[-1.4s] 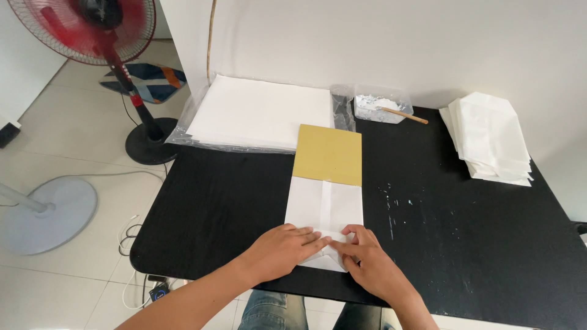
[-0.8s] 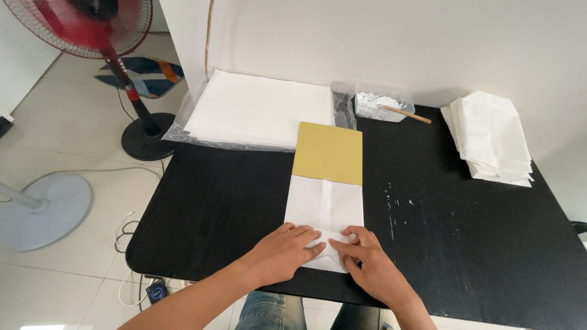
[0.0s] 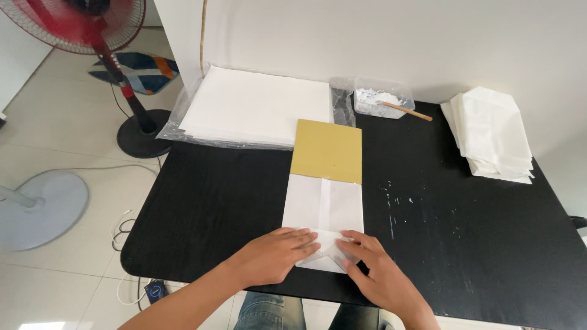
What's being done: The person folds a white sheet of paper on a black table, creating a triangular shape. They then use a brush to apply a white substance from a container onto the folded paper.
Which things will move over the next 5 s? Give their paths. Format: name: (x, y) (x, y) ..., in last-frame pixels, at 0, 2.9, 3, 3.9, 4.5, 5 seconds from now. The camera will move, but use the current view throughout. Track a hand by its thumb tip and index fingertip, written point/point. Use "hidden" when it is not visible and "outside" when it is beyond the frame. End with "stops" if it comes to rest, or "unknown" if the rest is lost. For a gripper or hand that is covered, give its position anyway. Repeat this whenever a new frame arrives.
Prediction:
wooden-handled glue brush: (405, 110) (444, 115) (441, 136) (422, 259) (411, 260) (426, 270)
right hand: (343, 262)/(336, 245) (457, 115)/(442, 111) (461, 141)/(448, 138) (398, 263)/(391, 266) (383, 260)/(369, 274) (388, 269)/(376, 284)

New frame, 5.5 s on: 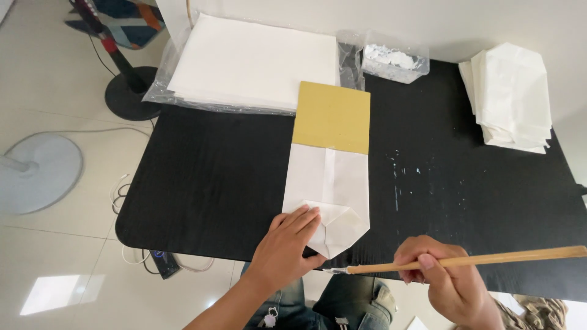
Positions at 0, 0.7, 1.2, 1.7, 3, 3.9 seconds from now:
wooden-handled glue brush: (456, 261) (423, 243) (442, 257) (432, 221) (441, 225) (394, 212)
left hand: (325, 258)/(321, 216) (322, 255)/(319, 216) (323, 256)/(320, 215) (326, 256)/(325, 210) (324, 261)/(322, 215) (317, 259)/(311, 197)
right hand: (422, 253)/(397, 267) (386, 238)/(375, 250) (420, 248)/(397, 263) (421, 211)/(398, 226) (425, 215)/(406, 237) (386, 201)/(370, 221)

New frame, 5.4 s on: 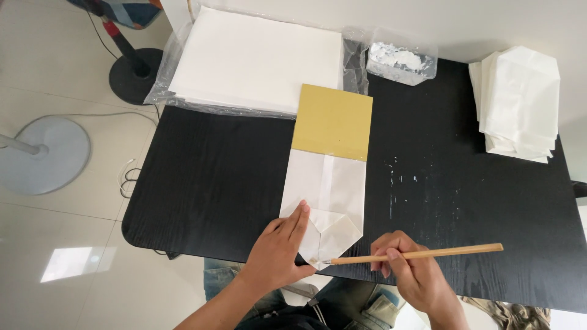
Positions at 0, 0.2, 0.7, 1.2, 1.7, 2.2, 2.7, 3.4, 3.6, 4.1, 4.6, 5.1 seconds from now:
wooden-handled glue brush: (409, 255) (421, 254) (405, 248) (424, 258) (412, 240) (426, 237) (415, 239) (397, 247) (409, 251) (439, 253) (405, 248) (447, 255)
right hand: (388, 247)/(377, 261) (402, 247)/(388, 261) (383, 242)/(374, 254) (403, 252)/(391, 266) (404, 230)/(391, 244) (412, 229)/(401, 248) (400, 230)/(388, 250) (383, 236)/(370, 248) (393, 239)/(380, 254) (419, 240)/(402, 253) (392, 236)/(377, 250) (431, 241)/(411, 255)

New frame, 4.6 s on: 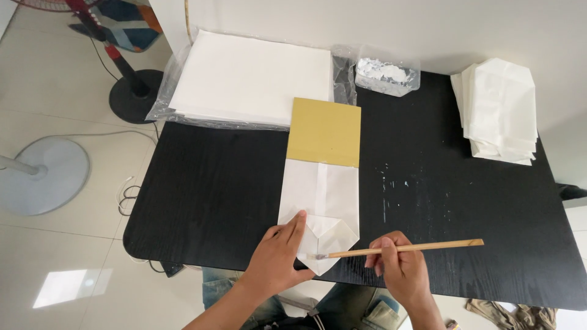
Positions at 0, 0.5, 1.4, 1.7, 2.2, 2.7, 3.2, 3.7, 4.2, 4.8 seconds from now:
wooden-handled glue brush: (399, 249) (439, 254) (439, 264) (407, 259) (412, 266) (397, 263) (424, 271) (429, 270) (419, 269) (425, 273)
left hand: (318, 274)/(307, 215) (318, 274)/(308, 216) (317, 281)/(306, 223) (314, 284)/(304, 224) stops
right hand: (385, 237)/(373, 253) (423, 241)/(405, 255) (424, 250)/(408, 269) (396, 245)/(379, 261) (401, 251)/(384, 268) (387, 249)/(372, 267) (413, 255)/(395, 270) (414, 256)/(396, 273) (409, 254)/(392, 274) (414, 258)/(397, 274)

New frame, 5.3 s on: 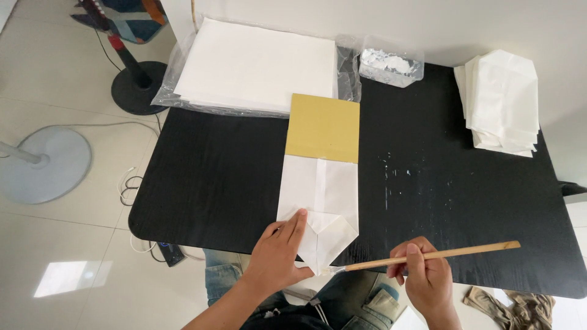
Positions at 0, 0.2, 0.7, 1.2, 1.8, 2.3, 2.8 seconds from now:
wooden-handled glue brush: (423, 257) (415, 254) (476, 203) (448, 82) (394, 65) (396, 71) (396, 74)
left hand: (317, 272)/(306, 213) (316, 273)/(307, 214) (319, 265)/(315, 208) (324, 240)/(309, 202) (327, 221)/(317, 188) (336, 218)/(326, 187) (322, 234)/(324, 225)
right hand: (412, 245)/(395, 259) (402, 243)/(386, 259) (471, 189)/(448, 195) (436, 78)/(433, 76) (385, 68)/(385, 63) (380, 77)/(391, 67) (377, 139)/(385, 132)

